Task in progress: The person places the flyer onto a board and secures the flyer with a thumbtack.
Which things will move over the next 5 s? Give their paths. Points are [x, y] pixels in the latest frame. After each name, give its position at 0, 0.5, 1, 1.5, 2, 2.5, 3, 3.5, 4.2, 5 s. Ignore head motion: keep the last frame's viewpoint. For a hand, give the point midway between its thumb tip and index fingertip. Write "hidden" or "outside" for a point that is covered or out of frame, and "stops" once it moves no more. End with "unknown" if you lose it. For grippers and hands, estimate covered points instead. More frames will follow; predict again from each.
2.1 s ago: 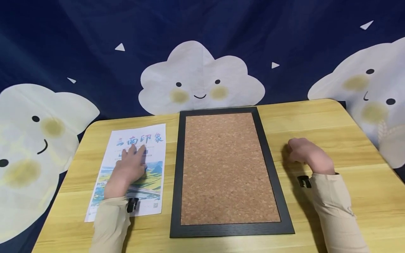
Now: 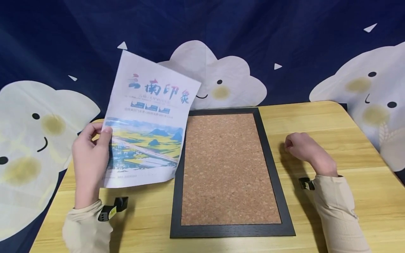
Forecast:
colorful landscape flyer: [149, 122] [190, 130] [222, 151] [229, 156] [225, 156] stops
small dark thumbtack: hidden hidden hidden hidden hidden [275, 137] [263, 130] [245, 125] [231, 127] [230, 128]
left hand: [106, 127] [145, 124] [193, 147] [201, 160] [198, 163] [196, 165] [205, 172] unknown
right hand: [290, 149] [287, 148] [288, 147] [286, 147] [281, 145] [275, 138] [263, 128] [246, 125] [233, 127] [232, 128]

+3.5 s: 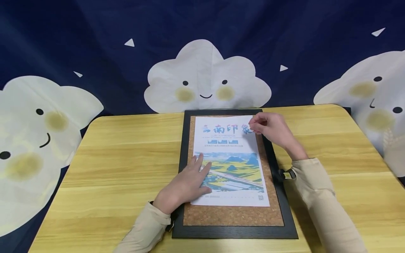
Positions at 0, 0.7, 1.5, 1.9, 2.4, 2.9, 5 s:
small dark thumbtack: [250, 126] [236, 128] [235, 129] [233, 129] [232, 129] [231, 128] [229, 121]
right hand: [251, 126] [237, 128] [236, 129] [234, 129] [232, 129] [232, 127] [228, 119]

